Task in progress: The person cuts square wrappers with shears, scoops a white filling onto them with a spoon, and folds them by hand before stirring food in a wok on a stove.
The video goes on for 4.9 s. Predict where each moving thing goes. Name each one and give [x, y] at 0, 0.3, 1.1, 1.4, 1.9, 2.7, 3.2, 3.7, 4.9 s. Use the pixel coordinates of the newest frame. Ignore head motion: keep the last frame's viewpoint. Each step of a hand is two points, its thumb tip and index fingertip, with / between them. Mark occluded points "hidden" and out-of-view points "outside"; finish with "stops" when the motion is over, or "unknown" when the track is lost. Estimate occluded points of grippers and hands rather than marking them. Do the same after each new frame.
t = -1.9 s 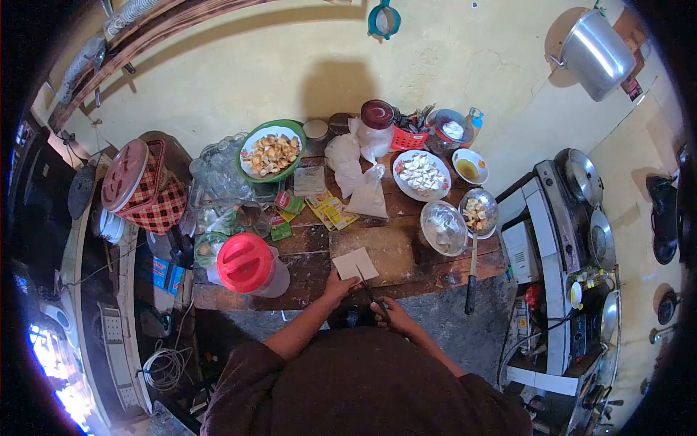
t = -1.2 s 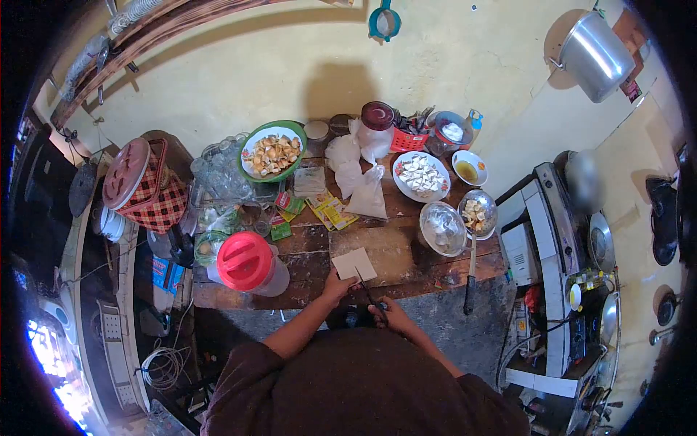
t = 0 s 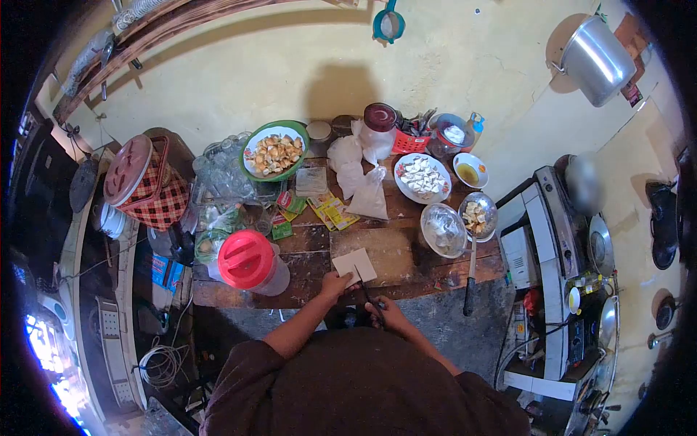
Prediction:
black kitchen shears: [369, 298] [369, 297] [369, 294] [370, 294] [370, 292] [369, 291] [367, 290] [367, 290] [407, 265]
left hand: [351, 272]/[352, 274] [351, 272]/[352, 275] [351, 271]/[351, 275] [351, 271]/[351, 275] [352, 272]/[352, 275] [351, 273]/[351, 275] [351, 273]/[351, 276] [351, 271]/[353, 276] [367, 270]/[367, 262]
right hand: [366, 305]/[371, 306] [366, 307]/[371, 306] [365, 303]/[370, 302] [367, 304]/[372, 302] [365, 301]/[372, 299] [365, 299]/[371, 298] [361, 293]/[366, 293] [360, 294]/[367, 295] [391, 271]/[403, 261]

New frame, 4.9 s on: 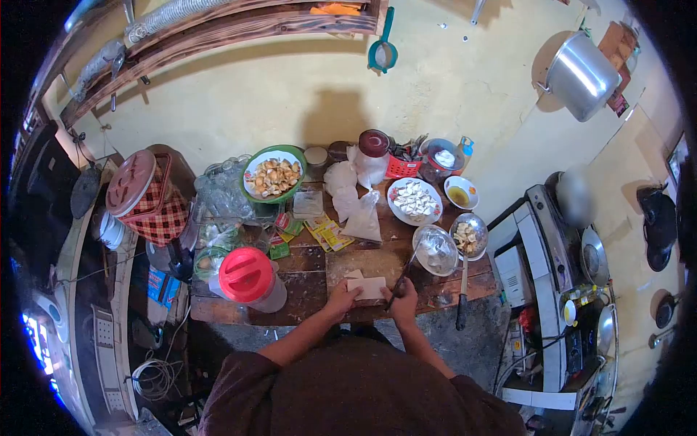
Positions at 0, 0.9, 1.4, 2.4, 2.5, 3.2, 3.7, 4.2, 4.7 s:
black kitchen shears: [400, 282] [392, 315] [388, 314] [387, 313] [387, 313] [386, 311] [387, 311] [395, 314] [403, 320]
small stack of square wrappers: [367, 288] [382, 286] [387, 288] stops
small stack of square wrappers: hidden hidden hidden hidden hidden hidden [371, 288] [368, 271] [383, 265]
left hand: [362, 288]/[361, 281] [376, 287]/[371, 283] [374, 293]/[370, 286] [374, 294]/[368, 286] [375, 293]/[369, 285] [369, 294]/[364, 286] [374, 294]/[368, 287] [365, 270]/[360, 266] [374, 264]/[369, 253]
right hand: [384, 288]/[395, 279] [392, 325]/[392, 340] [384, 318]/[384, 328] [381, 322]/[382, 327] [381, 320]/[384, 329] [381, 320]/[383, 326] [380, 319]/[385, 325] [392, 327]/[392, 334] [400, 334]/[399, 342]

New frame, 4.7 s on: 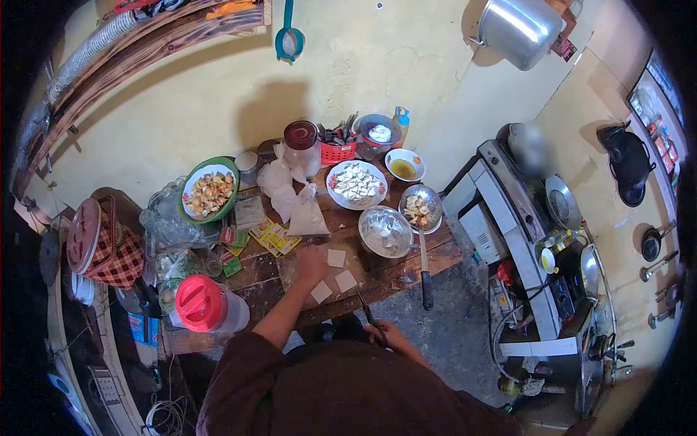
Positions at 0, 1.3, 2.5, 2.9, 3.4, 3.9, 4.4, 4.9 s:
black kitchen shears: [367, 312] [340, 311] [321, 312] [321, 313] [320, 313] [323, 311] [343, 298] [308, 290]
stack of pale wrappers: [321, 292] [309, 285] [305, 295] [304, 295] [299, 298] [300, 298] [312, 290] [312, 290]
small stack of square wrappers: hidden hidden hidden hidden [314, 291] [314, 291] [305, 267] [304, 268]
left hand: [325, 260]/[317, 250] [302, 290]/[299, 280] [304, 301]/[295, 293] [304, 301]/[295, 292] [305, 301]/[294, 291] [306, 301]/[296, 291] [304, 272]/[296, 258] [312, 288]/[312, 287]
right hand: [367, 326]/[370, 334] [340, 322]/[344, 329] [322, 324]/[328, 332] [322, 327]/[332, 333] [318, 325]/[331, 335] [318, 326]/[329, 330] [341, 312]/[344, 317] [317, 302]/[316, 295]

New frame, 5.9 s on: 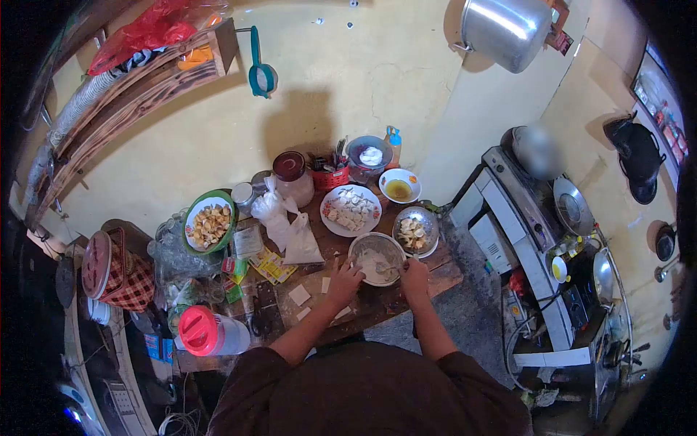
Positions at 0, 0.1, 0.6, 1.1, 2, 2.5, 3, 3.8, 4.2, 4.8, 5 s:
metal bowl of white filling: [377, 259] [374, 261] [361, 277] stops
metal spoon: [390, 270] [387, 267] [371, 273] [383, 253] [356, 279] [367, 279] [360, 280] [362, 280] [369, 281] [384, 260] [383, 260]
left hand: [358, 283]/[364, 274] [358, 288]/[363, 282] [347, 281]/[329, 262] [338, 285]/[331, 267] [339, 287]/[336, 285] [340, 285]/[336, 282] [340, 287]/[336, 283] [338, 286]/[337, 283] [339, 286]/[337, 283] [304, 298]/[296, 292] [304, 297]/[295, 291]
right hand: [401, 269]/[407, 265] [398, 266]/[403, 261] [379, 269]/[377, 264] [402, 246]/[399, 242] [359, 266]/[362, 266] [376, 265]/[372, 274] [361, 272]/[362, 277] [365, 272]/[366, 275] [376, 269]/[373, 276] [420, 249]/[410, 254] [418, 250]/[408, 255]

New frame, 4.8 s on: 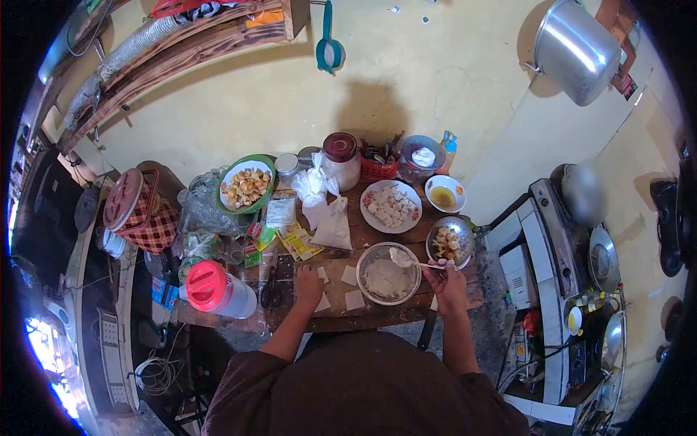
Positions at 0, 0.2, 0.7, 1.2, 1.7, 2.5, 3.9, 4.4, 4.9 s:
metal spoon: [414, 263] [413, 262] [418, 259] [411, 259] [413, 262] [398, 263] hidden hidden hidden
single square wrapper: hidden hidden [335, 260] [387, 255] [387, 258] [364, 252] [405, 283] [417, 287] [427, 285]
left hand: [322, 281]/[315, 273] [322, 281]/[315, 272] [328, 260]/[326, 253] [378, 257]/[389, 247] [379, 256]/[390, 247] [354, 251]/[358, 238] [388, 287]/[395, 280] [407, 290]/[405, 281] [422, 286]/[421, 270]
right hand: [452, 261]/[441, 263] [450, 262]/[439, 264] [456, 262]/[448, 258] [444, 258]/[439, 254] [438, 259]/[435, 256] [410, 263]/[406, 265] [416, 295]/[416, 288] [422, 293]/[434, 275] [435, 289]/[445, 271]

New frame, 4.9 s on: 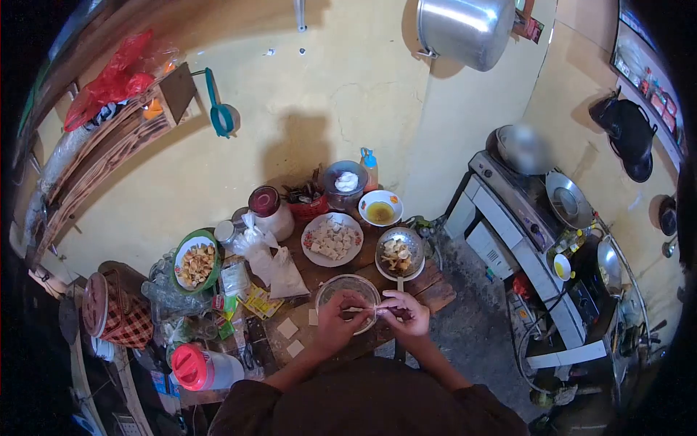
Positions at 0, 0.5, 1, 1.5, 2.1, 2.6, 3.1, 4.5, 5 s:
metal spoon: hidden hidden [335, 309] [335, 309] [332, 314] [350, 304] [352, 293] [337, 319] [346, 313]
single square wrapper: [372, 311] [374, 303] [309, 235] [309, 234] hidden hidden hidden hidden hidden
left hand: [369, 313]/[361, 300] [369, 303]/[363, 291] [306, 236]/[303, 233] [309, 236]/[305, 232] [299, 327]/[295, 316] [296, 328]/[287, 318] [290, 332]/[280, 325] [313, 313]/[317, 310] [314, 314]/[319, 310]
right hand: [382, 312]/[385, 293] [378, 304]/[382, 290] [378, 309]/[380, 297] [375, 314]/[376, 301] [339, 321]/[334, 316] [358, 294]/[356, 297] [377, 280]/[373, 287] [342, 318]/[347, 318] [348, 306]/[353, 307]

